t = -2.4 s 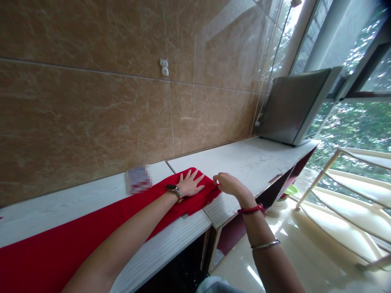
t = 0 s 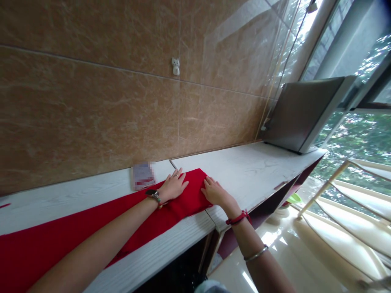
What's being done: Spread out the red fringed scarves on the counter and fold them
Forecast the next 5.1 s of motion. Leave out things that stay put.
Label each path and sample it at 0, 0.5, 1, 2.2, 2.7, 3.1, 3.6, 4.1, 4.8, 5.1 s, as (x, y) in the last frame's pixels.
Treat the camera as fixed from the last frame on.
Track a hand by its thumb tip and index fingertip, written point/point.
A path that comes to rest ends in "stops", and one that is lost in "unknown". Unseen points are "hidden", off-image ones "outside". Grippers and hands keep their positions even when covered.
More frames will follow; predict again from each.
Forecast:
red fringed scarf: (110, 218) (81, 247) (81, 247) (81, 247) (81, 247) (59, 258) outside (65, 254) (35, 269) (28, 273)
left hand: (188, 184)/(187, 176) (138, 234)/(145, 211) (53, 277)/(70, 242) (54, 274)/(77, 241) outside/(4, 252) unknown
right hand: (202, 188)/(202, 182) (183, 200)/(179, 193) (88, 234)/(93, 209) (114, 240)/(120, 216) (108, 256)/(125, 214) (14, 283)/(49, 227) outside outside outside outside

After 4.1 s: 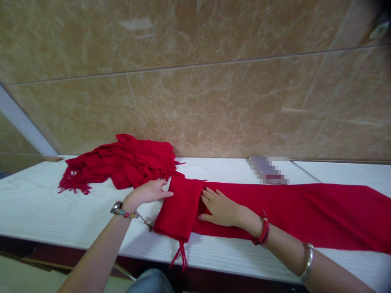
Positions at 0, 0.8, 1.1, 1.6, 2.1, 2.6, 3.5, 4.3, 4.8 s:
red fringed scarf: (263, 208) (255, 208) (253, 208) (243, 209) stops
left hand: (172, 190)/(170, 185) (125, 171)/(124, 165) (118, 176)/(116, 169) (193, 207)/(189, 188) (201, 200)/(193, 184) (243, 218)/(233, 192) (243, 221)/(235, 193) unknown
right hand: (196, 218)/(196, 194) (196, 216)/(197, 194) (196, 216)/(198, 193) (199, 216)/(200, 193) (260, 206)/(256, 190) (269, 215)/(259, 194) (270, 221)/(258, 199) (268, 226)/(261, 201) (263, 228)/(258, 197)

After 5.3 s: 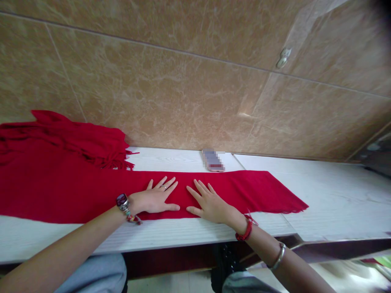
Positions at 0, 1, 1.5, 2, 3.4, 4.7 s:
red fringed scarf: (171, 195) (165, 194) (165, 195) (178, 188) (212, 185) (213, 195)
left hand: (182, 208)/(178, 183) (175, 175)/(172, 176) (182, 174)/(184, 173) (196, 160)/(196, 157) (271, 162)/(267, 161) (251, 166)/(245, 165)
right hand: (187, 211)/(187, 188) (189, 209)/(189, 211) (189, 211)/(190, 215) (202, 197)/(203, 204) (311, 197)/(299, 194) (301, 194)/(297, 193)

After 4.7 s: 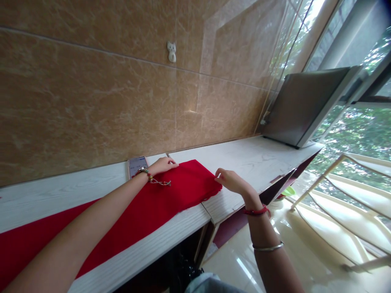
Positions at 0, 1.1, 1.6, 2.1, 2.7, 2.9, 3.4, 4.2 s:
red fringed scarf: (128, 221) (82, 238) stops
left hand: (179, 166)/(176, 166) (187, 191)/(178, 174) (189, 195)/(177, 175) (188, 195)/(176, 176) (188, 198)/(177, 176) (188, 198)/(176, 176) (187, 199)/(175, 178) (15, 276)/(23, 242)
right hand: (217, 180)/(215, 179) (185, 180)/(183, 172) (187, 175)/(185, 171) unknown

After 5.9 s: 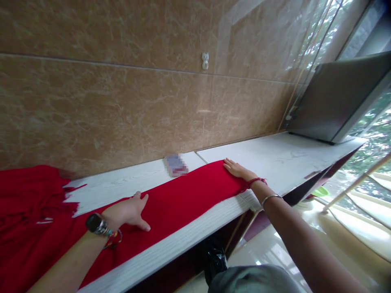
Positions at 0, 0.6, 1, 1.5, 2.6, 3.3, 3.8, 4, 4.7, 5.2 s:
red fringed scarf: (153, 213) (153, 213) (153, 213) (153, 213) (144, 214) (135, 220) (131, 220) (130, 220) (124, 227) (126, 224)
left hand: (144, 231)/(146, 194) (187, 217)/(180, 197) (186, 217)/(180, 197) (146, 227)/(142, 206) (131, 237)/(141, 230) (126, 243)/(132, 248) (134, 242)/(137, 244) (133, 242)/(136, 246) (138, 262)/(142, 252) (140, 245)/(151, 225)
right hand: (224, 165)/(222, 161) (215, 185)/(211, 175) (241, 176)/(235, 173) (159, 202)/(156, 190) (168, 224)/(163, 223) (157, 233)/(160, 234) (153, 239)/(155, 236) (153, 233)/(157, 238) (155, 245)/(151, 247) (155, 244)/(146, 246)

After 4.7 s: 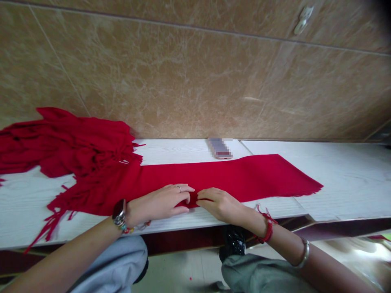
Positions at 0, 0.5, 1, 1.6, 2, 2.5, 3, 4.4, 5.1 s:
left hand: (188, 212)/(189, 206) (188, 201)/(195, 189) (177, 213)/(181, 181) (181, 194)/(177, 173) (182, 195)/(173, 171) (174, 180)/(167, 165) (172, 181)/(166, 165) (173, 181)/(166, 166) (192, 163)/(190, 164)
right hand: (203, 205)/(196, 206) (201, 204)/(193, 203) (202, 209)/(189, 201) (189, 198)/(185, 179) (204, 182)/(200, 172) (196, 178)/(193, 166) (242, 168)/(241, 162) (206, 204)/(201, 203) (208, 200)/(207, 205)

